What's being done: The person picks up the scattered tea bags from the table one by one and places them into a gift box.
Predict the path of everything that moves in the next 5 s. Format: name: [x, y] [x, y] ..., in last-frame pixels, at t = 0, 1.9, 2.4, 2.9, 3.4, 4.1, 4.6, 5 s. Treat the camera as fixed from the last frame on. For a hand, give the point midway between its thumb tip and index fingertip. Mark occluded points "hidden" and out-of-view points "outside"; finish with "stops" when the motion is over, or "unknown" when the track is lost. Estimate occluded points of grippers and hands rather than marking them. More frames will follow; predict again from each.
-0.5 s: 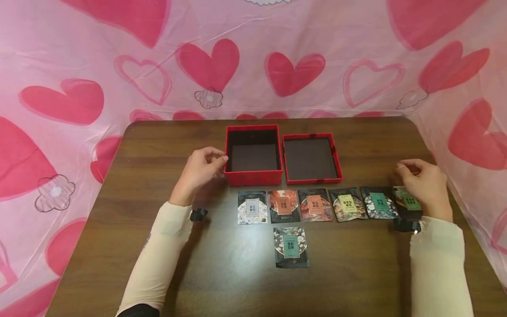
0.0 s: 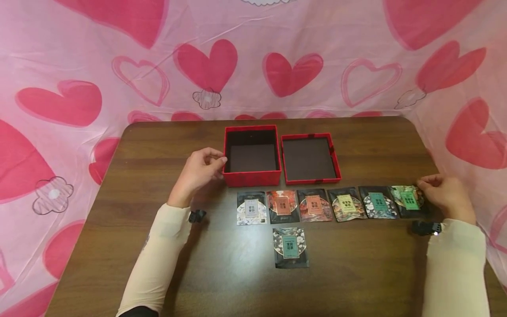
green-label tea bag: [409, 200] [414, 198] [415, 188] [406, 176] [391, 167] [363, 161] [347, 155] [338, 152]
right hand: [425, 184] [433, 185] [432, 175] [420, 162] [404, 152] [376, 144] [360, 139] [351, 136]

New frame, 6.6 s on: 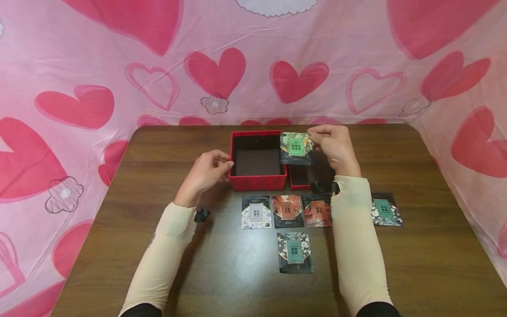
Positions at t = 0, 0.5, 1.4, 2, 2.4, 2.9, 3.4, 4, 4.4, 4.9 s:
green-label tea bag: [296, 148] [282, 147] [264, 147] [259, 154] [264, 165] stops
right hand: [308, 131] [293, 129] [275, 128] [274, 129] [278, 128] [284, 130] [296, 135] [317, 142] [335, 150] [352, 161]

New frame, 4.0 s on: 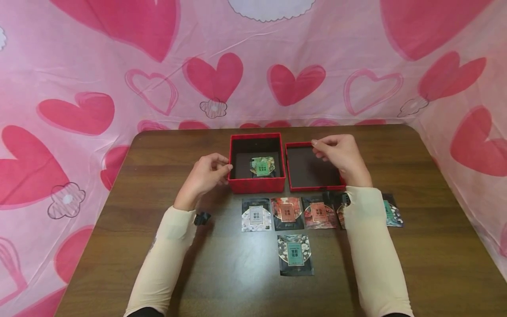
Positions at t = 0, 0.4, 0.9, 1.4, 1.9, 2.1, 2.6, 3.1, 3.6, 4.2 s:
right hand: [314, 144] [333, 151] [350, 162] [367, 172] [382, 185] [386, 189] [390, 191] [391, 193] [395, 192] [396, 190]

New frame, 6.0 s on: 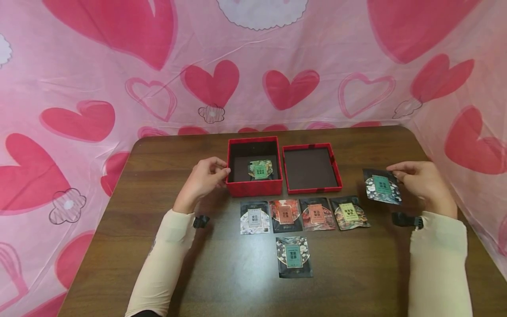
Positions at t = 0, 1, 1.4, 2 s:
teal-label dark tea bag: [382, 186] [343, 165] [323, 161] [293, 156]
right hand: [396, 172] [356, 150] [336, 145] [305, 138]

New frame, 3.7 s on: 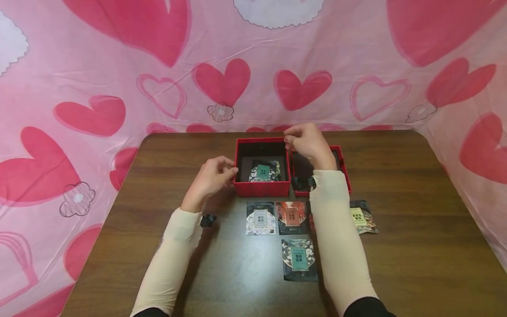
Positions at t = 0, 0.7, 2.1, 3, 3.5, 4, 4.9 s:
right hand: [285, 136] [303, 144] [362, 181] [364, 202] [365, 206] [366, 208] [371, 200]

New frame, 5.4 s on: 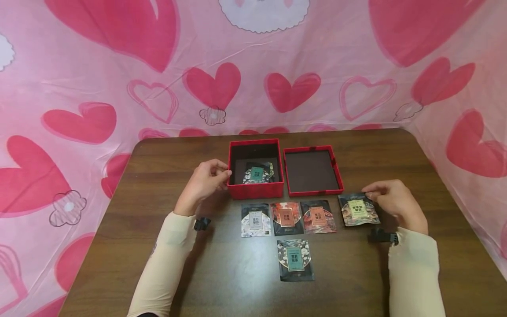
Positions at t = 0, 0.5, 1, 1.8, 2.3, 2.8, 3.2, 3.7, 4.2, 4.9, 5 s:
yellow-label tea bag: [358, 209] [366, 192] [355, 183] [318, 167] [290, 159] [270, 154] [262, 153] [260, 153] [254, 170] stops
right hand: [371, 195] [377, 178] [367, 168] [328, 150] [299, 144] [279, 139] [269, 137] [269, 137] [268, 137] [278, 143] [280, 145]

